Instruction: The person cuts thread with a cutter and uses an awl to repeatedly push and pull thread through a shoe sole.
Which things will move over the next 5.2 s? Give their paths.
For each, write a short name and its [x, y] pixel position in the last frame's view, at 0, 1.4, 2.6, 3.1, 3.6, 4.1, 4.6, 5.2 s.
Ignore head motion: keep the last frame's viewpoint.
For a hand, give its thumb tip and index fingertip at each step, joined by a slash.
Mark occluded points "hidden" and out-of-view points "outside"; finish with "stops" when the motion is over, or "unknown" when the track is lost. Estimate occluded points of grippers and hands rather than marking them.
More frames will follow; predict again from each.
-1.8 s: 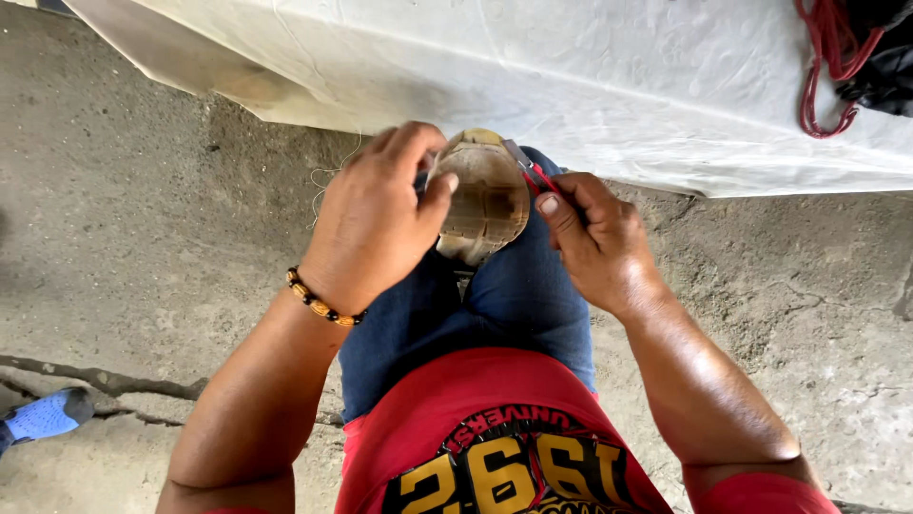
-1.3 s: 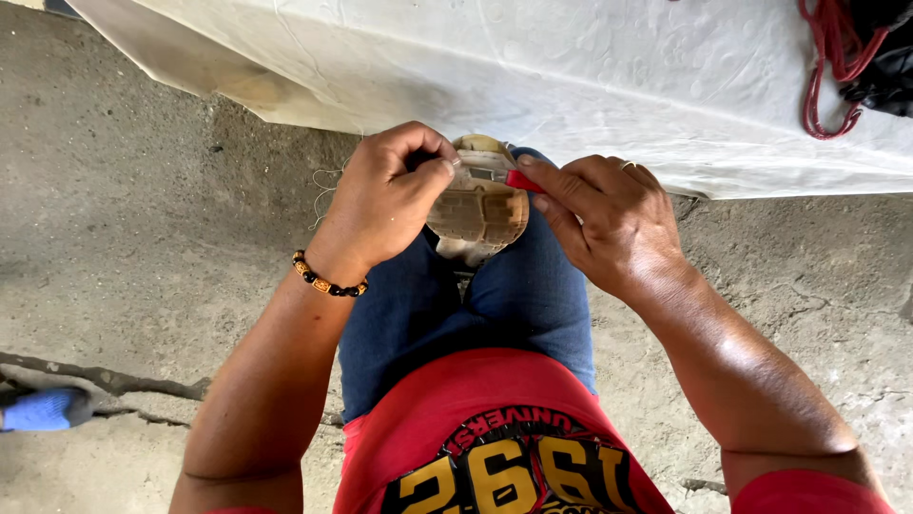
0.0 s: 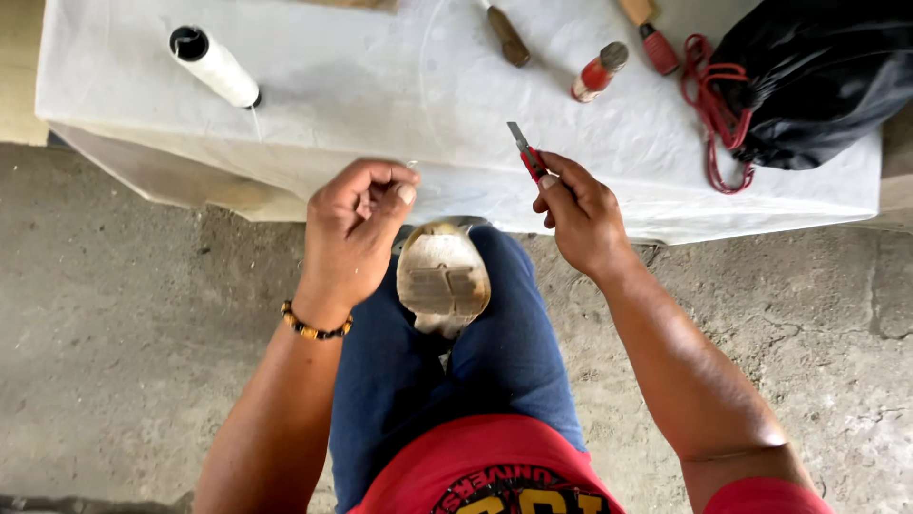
red utility cutter: [531, 158] [604, 33] [614, 56] stops
beige sneaker with grey tongue: [442, 277] [442, 277] [442, 277] [442, 277] [442, 277] [430, 253] [441, 229] [463, 261]
length of white thread: [414, 170] [373, 213] [468, 170] [384, 187] [416, 220] [306, 277] [330, 269] [333, 274]
left hand: [408, 180]/[415, 173] [373, 227]/[377, 222] [439, 190]/[447, 156] [285, 210]/[287, 190] [415, 217]/[414, 194] [436, 246]/[407, 235] [477, 255]/[428, 223] [414, 276]/[419, 268]
right hand: [549, 181]/[538, 161] [610, 56]/[617, 36] [518, 139]/[501, 131] [509, 147]/[502, 139] [445, 216]/[427, 208] [536, 208]/[539, 144] [491, 242]/[491, 173] [478, 265]/[486, 199]

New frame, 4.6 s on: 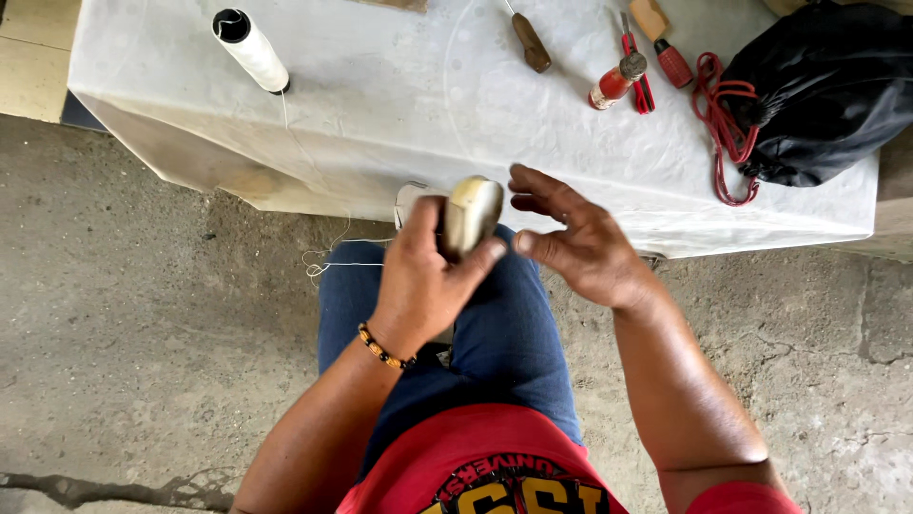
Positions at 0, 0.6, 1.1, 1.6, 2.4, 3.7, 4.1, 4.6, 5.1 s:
beige sneaker with grey tongue: [464, 221] [479, 257] [459, 275] [445, 264] [416, 282] [441, 270] [438, 271] [435, 278] [434, 289]
awl with brown wooden handle: [529, 39] [529, 39] [529, 39] [529, 39] [529, 39] [529, 39] [517, 20] [520, 14] [519, 12]
length of white thread: [357, 253] [349, 263] [357, 266] [364, 263] [328, 261] [337, 251] [342, 257] [337, 245] [342, 257]
left hand: [500, 247]/[454, 214] [428, 269]/[433, 263] [437, 252]/[467, 250] [464, 274]/[471, 223] [393, 240]/[425, 242] [404, 189]/[465, 228] [400, 215]/[418, 235] [397, 225]/[451, 242] [421, 249]/[416, 238]
right hand: [516, 235]/[517, 170] [501, 257]/[511, 194] [474, 313]/[484, 217] [526, 275]/[478, 225] [524, 251]/[519, 240] [504, 96]/[510, 61] [508, 50]/[513, 22] [529, 56]/[520, 31] [520, 46]/[521, 28]

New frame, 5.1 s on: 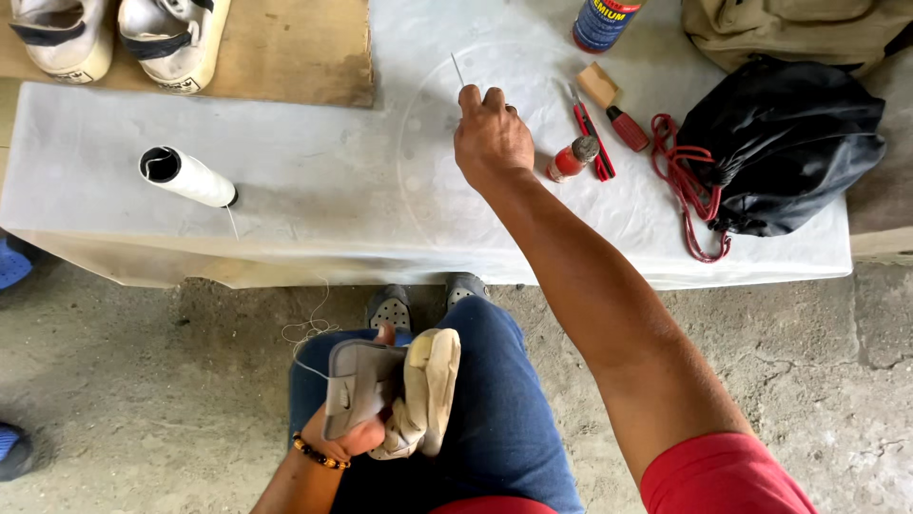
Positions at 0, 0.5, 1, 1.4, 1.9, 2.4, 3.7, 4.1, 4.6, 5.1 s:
beige sneaker with grey tongue: [411, 391] [411, 396] [411, 396] [411, 396] [411, 396] [411, 396] [417, 396] [439, 408] [430, 408] [429, 406]
awl with brown wooden handle: [468, 97] [463, 91] [429, 188] [408, 429] [427, 502] [451, 456] [488, 385] [503, 403] [501, 446] [508, 441]
length of white thread: [311, 367] [322, 375] [340, 389] [365, 407] [397, 447] [409, 416] [286, 417] [324, 415] [323, 409] [325, 406]
left hand: [395, 343]/[387, 335] [303, 354]/[320, 334] [334, 382]/[348, 351] [322, 439]/[340, 406] [390, 507]/[378, 415] [355, 439]/[343, 393] [433, 387]/[413, 308] [455, 430]/[449, 354] [432, 425]/[425, 360] [427, 417]/[422, 359]
right hand: [473, 127]/[473, 110] [467, 122]/[465, 80] [420, 161]/[420, 180] [383, 402]/[385, 398] [411, 441]/[413, 439] [425, 416]/[427, 408] [478, 376]/[464, 372] [507, 399]/[467, 367] [497, 423]/[456, 387] [510, 429]/[471, 399]

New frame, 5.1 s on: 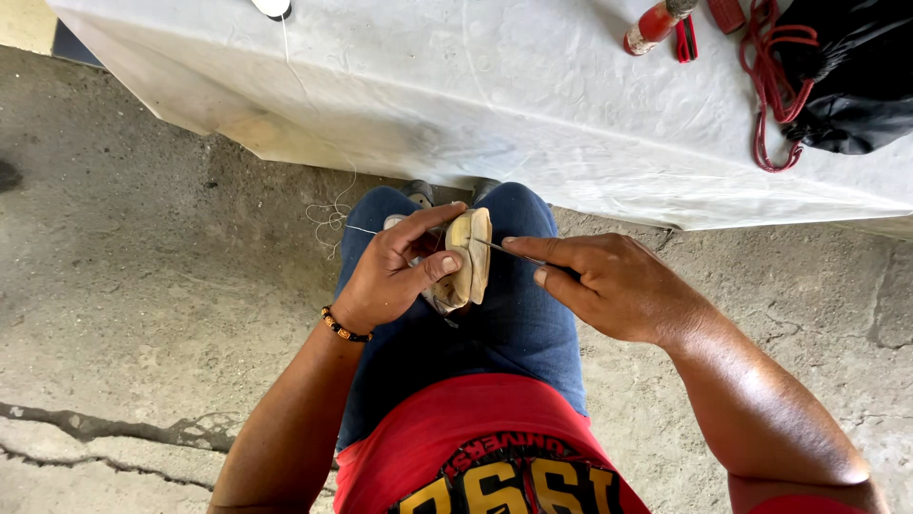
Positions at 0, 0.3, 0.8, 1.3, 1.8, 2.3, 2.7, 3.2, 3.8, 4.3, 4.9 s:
beige sneaker with grey tongue: [459, 258] [460, 257] [466, 260] [468, 265] [467, 263] [471, 265] [509, 264] [466, 269] stops
awl with brown wooden handle: [549, 266] [550, 264] [555, 257] [554, 255] [548, 251] [535, 247] [618, 247] [582, 235] [571, 239] [614, 240] [614, 240]
length of white thread: [362, 230] [363, 229] [366, 230] [365, 230] [364, 228] [369, 225] [372, 233] [380, 211] [466, 251] hidden hidden
left hand: [461, 257]/[462, 207] [459, 254]/[461, 206] [468, 252]/[470, 208] [471, 253]/[476, 212] [468, 244]/[470, 217] [482, 250]/[481, 224] [527, 257]/[535, 227] [530, 220]/[547, 213] [432, 247]/[451, 254] [507, 148]/[502, 160] [542, 106]/[548, 122]
right hand: [543, 276]/[507, 247] [545, 276]/[509, 249] [553, 265]/[515, 242] [555, 264]/[516, 250] [549, 254]/[507, 243] [543, 261]/[498, 243] [603, 264]/[566, 245] [538, 245]/[520, 227] [514, 248]/[502, 245] [465, 239]/[449, 198] [444, 284]/[459, 300]

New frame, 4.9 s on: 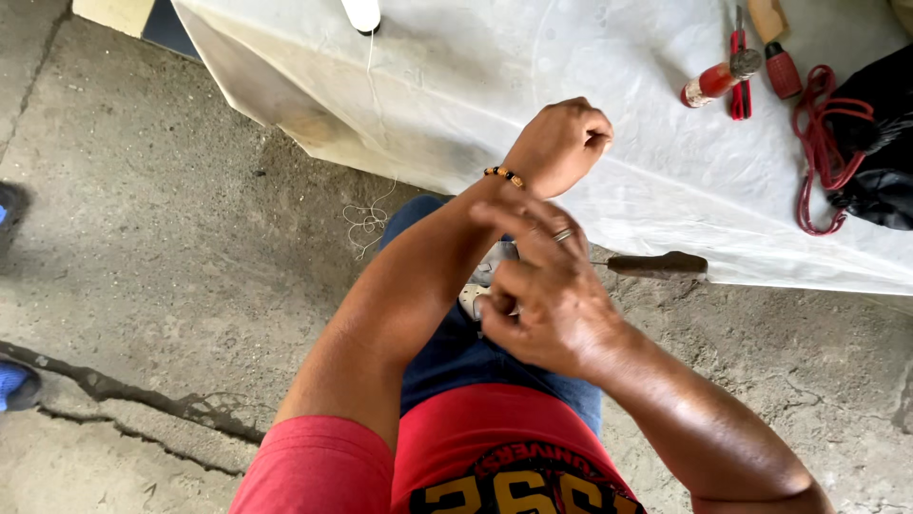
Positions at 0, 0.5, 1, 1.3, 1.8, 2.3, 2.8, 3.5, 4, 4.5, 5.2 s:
beige sneaker with grey tongue: [488, 278] [488, 278] [508, 276] [518, 271] [529, 256] [542, 249] [535, 253] stops
length of white thread: hidden hidden hidden hidden hidden [479, 222] [468, 220] [526, 210] [582, 204] hidden hidden
left hand: [598, 137]/[602, 153] [593, 158]/[597, 164] [496, 176]/[501, 180] [526, 261]/[509, 243] [513, 191]/[523, 209] [506, 161]/[513, 177] [478, 158]/[522, 189] [499, 220]/[495, 206] [575, 188]/[572, 178] [599, 161]/[597, 163] [586, 162]/[590, 164]
right hand: [493, 287]/[507, 303] [432, 295]/[424, 269] [507, 269]/[521, 214] [535, 252]/[550, 227] [549, 245]/[553, 208] [541, 221]/[545, 193] [513, 238]/[514, 210] [568, 215]/[564, 212] [607, 189]/[606, 175] [455, 290]/[439, 267] [417, 339]/[378, 290]

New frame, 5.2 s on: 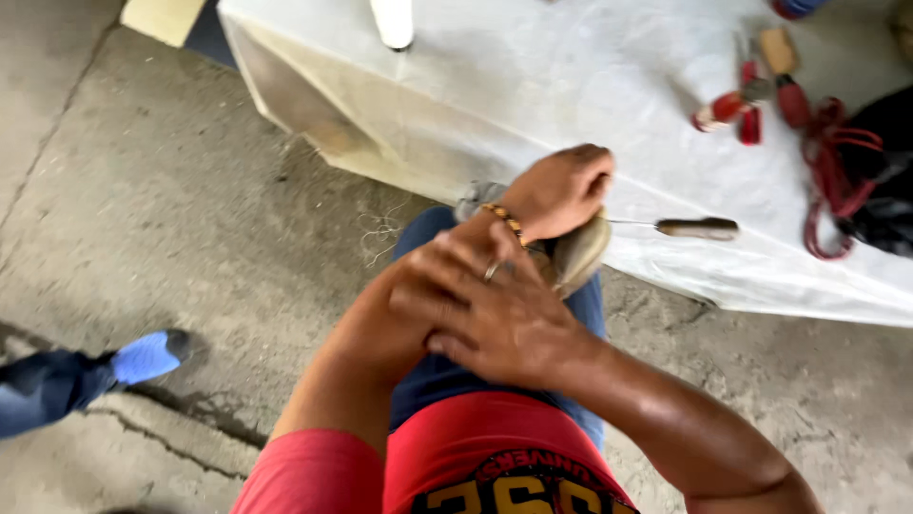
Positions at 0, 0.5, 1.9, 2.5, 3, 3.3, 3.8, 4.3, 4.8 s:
beige sneaker with grey tongue: [559, 250] [535, 258] [536, 272] [539, 272] [528, 267] [524, 267] [532, 260] [528, 263] [523, 266]
awl with brown wooden handle: [689, 227] [689, 227] [683, 231] [687, 233] [745, 218] [758, 221] [749, 247] [762, 251] [655, 251]
length of white thread: hidden [436, 256] hidden hidden hidden [606, 232] [631, 213] [616, 218] [575, 240]
left hand: [599, 182]/[603, 184] [436, 196]/[440, 196] [542, 262]/[546, 273] [514, 293]/[520, 302] [507, 301]/[514, 309] [504, 302]/[512, 311] [529, 276]/[537, 287] [534, 259]/[543, 270] [515, 267]/[530, 273]
right hand: [430, 342]/[395, 292] [534, 222]/[540, 214] [641, 241]/[622, 244] [644, 242]/[634, 251] [617, 239]/[652, 247] [606, 240]/[665, 247] [730, 175]/[701, 211] [746, 206]/[731, 182] [581, 241]/[577, 239]

